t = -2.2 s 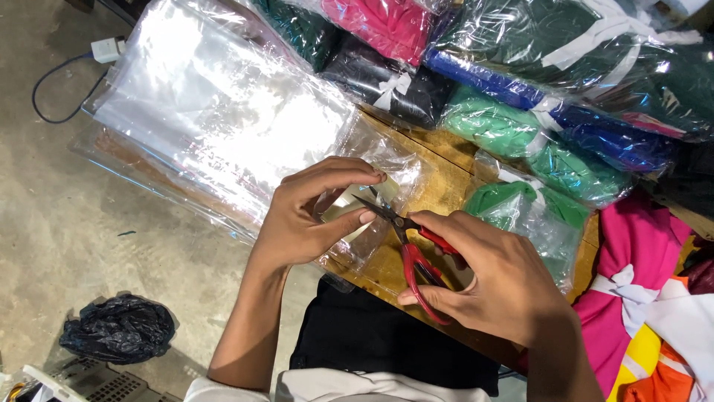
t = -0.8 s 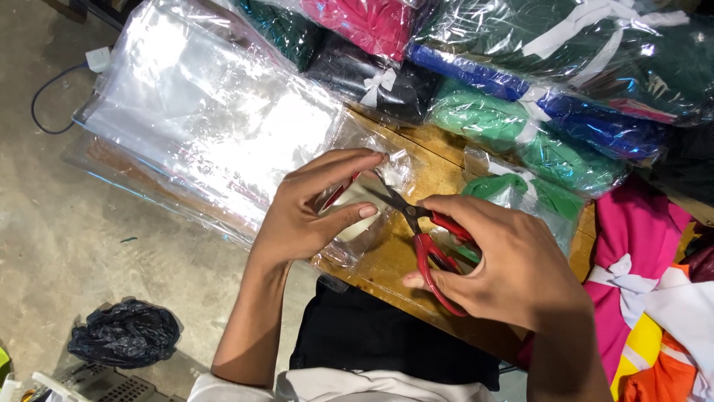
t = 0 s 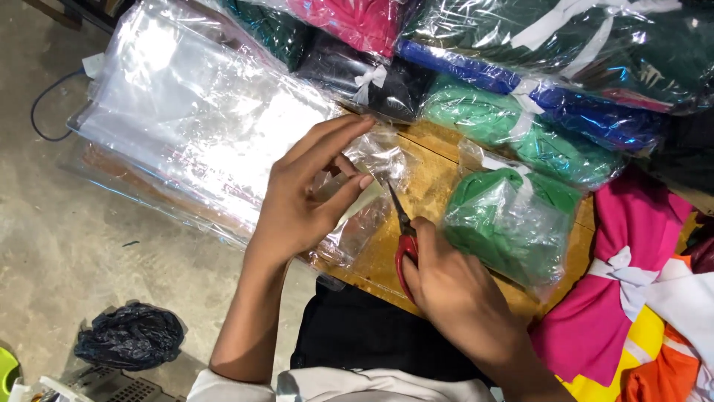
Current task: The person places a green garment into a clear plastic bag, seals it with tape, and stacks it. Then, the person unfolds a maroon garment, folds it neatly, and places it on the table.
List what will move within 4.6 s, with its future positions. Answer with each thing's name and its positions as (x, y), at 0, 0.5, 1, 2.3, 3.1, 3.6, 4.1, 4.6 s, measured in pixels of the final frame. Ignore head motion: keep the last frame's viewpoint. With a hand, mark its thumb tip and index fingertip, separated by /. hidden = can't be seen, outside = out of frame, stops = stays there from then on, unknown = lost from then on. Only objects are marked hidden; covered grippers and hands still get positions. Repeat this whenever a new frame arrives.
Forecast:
red-handled scissors: (406, 234) (400, 246) (456, 242) stops
green garment in clear plastic bag: (510, 221) (510, 221) (510, 221) (510, 221) (531, 218) (532, 217) (532, 216) (525, 214)
left hand: (370, 179)/(368, 124) (389, 163)/(402, 121) (475, 214)/(486, 197) (560, 279)/(588, 254) (578, 269)/(581, 256) (574, 271)/(595, 255) (571, 271)/(586, 251) (568, 272)/(598, 246)
right hand: (401, 260)/(412, 229) (398, 274)/(412, 250) (519, 243)/(526, 208) (659, 267)/(656, 266) (585, 245)/(581, 239) (577, 243)/(575, 236) (573, 242)/(584, 227) (584, 256)/(582, 237)

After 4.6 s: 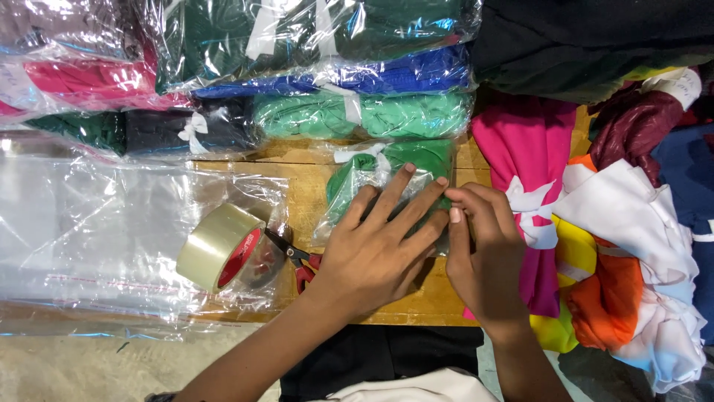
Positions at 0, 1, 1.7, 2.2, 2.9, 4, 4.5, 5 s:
roll of clear tape: (221, 247) (221, 247) (226, 245) (234, 246) (235, 254) (207, 270) (213, 270) (202, 268)
green garment in clear plastic bag: (390, 192) (338, 213) stops
left hand: (437, 239)/(448, 203) (259, 306)/(288, 282) (190, 295)/(171, 255) (208, 289)/(190, 255) (212, 290)/(195, 254) (193, 289)/(170, 256) (200, 279)/(155, 277) (174, 267)/(154, 246)
right hand: (459, 209)/(452, 191) (387, 247)/(388, 222) (224, 258)/(220, 221) (221, 240)/(209, 217) (201, 235)/(209, 230) (178, 281)/(159, 282) (217, 251)/(131, 260) (159, 234)/(112, 237)

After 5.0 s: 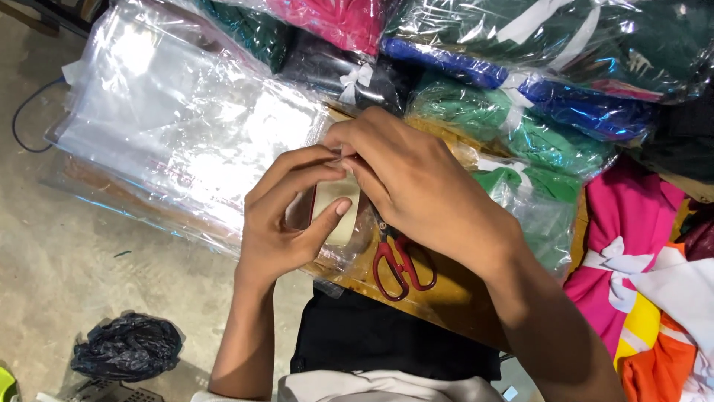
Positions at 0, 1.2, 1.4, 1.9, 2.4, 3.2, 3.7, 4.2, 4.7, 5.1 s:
red-handled scissors: (394, 252) (412, 260) (423, 249) (391, 227) (391, 222) (406, 222) (410, 215) (393, 206) (394, 204) (423, 222)
roll of clear tape: (334, 210) (329, 203) (329, 205) (321, 205) (322, 205) (324, 203) (325, 203) (325, 204) (326, 203) (334, 196)
left hand: (347, 199)/(344, 172) (339, 198)/(328, 158) (337, 201)/(332, 167) (339, 199)/(337, 164) (340, 197)/(340, 162) (344, 194)/(345, 156) (342, 191)/(344, 151) (342, 191)/(343, 151) (342, 189)/(342, 146) (343, 184)/(338, 130)
right hand: (356, 163)/(329, 149) (418, 297)/(418, 255) (410, 314)/(431, 229) (384, 283)/(400, 207) (394, 277)/(399, 205) (403, 270)/(408, 209) (400, 270)/(410, 201) (386, 261)/(395, 200) (408, 237)/(399, 191) (415, 279)/(428, 214)

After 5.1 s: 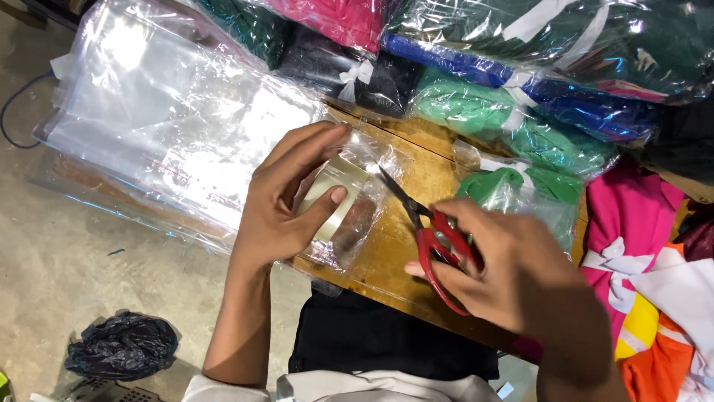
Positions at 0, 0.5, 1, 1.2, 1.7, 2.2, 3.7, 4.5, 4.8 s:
red-handled scissors: (426, 226) (411, 249) (465, 263) stops
roll of clear tape: (334, 197) (334, 192) (348, 174) stops
green garment in clear plastic bag: (518, 199) (518, 199) (518, 199) (518, 199) (518, 199) (518, 199) (566, 188) (588, 194) (586, 199)
left hand: (343, 186)/(339, 131) (357, 201)/(359, 147) (464, 247)/(461, 237) (489, 238)/(488, 233) (488, 210)/(498, 207) (479, 196)/(489, 187) (471, 192)/(483, 177) (476, 189)/(495, 174) (512, 229)/(520, 171)
right hand: (416, 281)/(430, 215) (403, 275)/(418, 246) (485, 282)/(475, 295) (508, 265)/(529, 242) (514, 221)/(514, 214) (501, 207)/(505, 206) (497, 209)/(495, 179) (534, 207)/(525, 187) (555, 224)/(550, 201)

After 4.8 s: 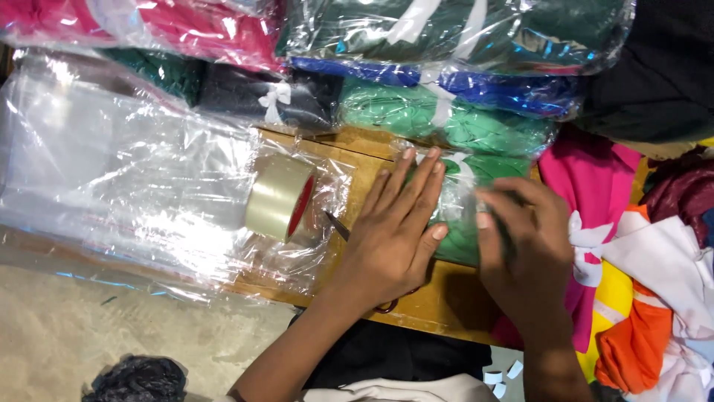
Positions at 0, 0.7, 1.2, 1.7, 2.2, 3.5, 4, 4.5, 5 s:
green garment in clear plastic bag: (462, 204) (472, 206) (474, 201) (480, 207) (499, 233) (470, 208) (479, 214) (477, 212) (482, 207)
left hand: (443, 228)/(442, 167) (481, 259)/(473, 175) (484, 261)/(478, 180) (426, 252)/(459, 183) (436, 233)/(420, 155) (458, 203)/(390, 144) (490, 197)/(474, 153) (482, 190)/(469, 153) (491, 181)/(465, 167)
right hand: (488, 214)/(479, 192) (505, 227)/(500, 184) (494, 198)/(480, 153) (520, 244)/(518, 185) (528, 261)/(617, 178) (483, 212)/(538, 158) (497, 202)/(528, 151) (498, 194)/(525, 142) (500, 189)/(517, 150)

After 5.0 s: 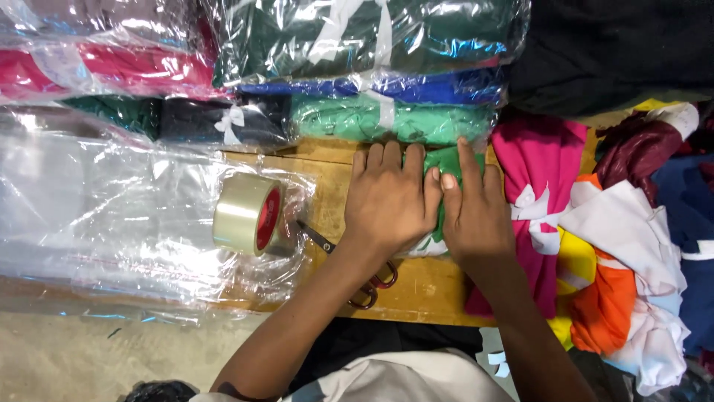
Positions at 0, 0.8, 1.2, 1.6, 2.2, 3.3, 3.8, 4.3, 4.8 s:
roll of clear tape: (248, 213) (248, 213) (248, 213) (248, 213) (248, 213) (248, 213) (248, 213) (240, 219) (232, 224)
green garment in clear plastic bag: (435, 198) (434, 203) (429, 203) (423, 206) (475, 207) outside outside outside hidden
left hand: (436, 173)/(415, 162) (428, 181)/(416, 154) (428, 181)/(413, 152) (390, 202)/(365, 161) (362, 273)/(297, 191) outside outside (215, 200)/(235, 194) (247, 252)/(206, 207)
right hand: (450, 178)/(462, 139) (449, 184)/(465, 138) (449, 193)/(478, 144) (464, 213)/(504, 166) (542, 237)/(578, 141) outside outside (328, 64)/(297, 23) (331, 227)/(316, 212)

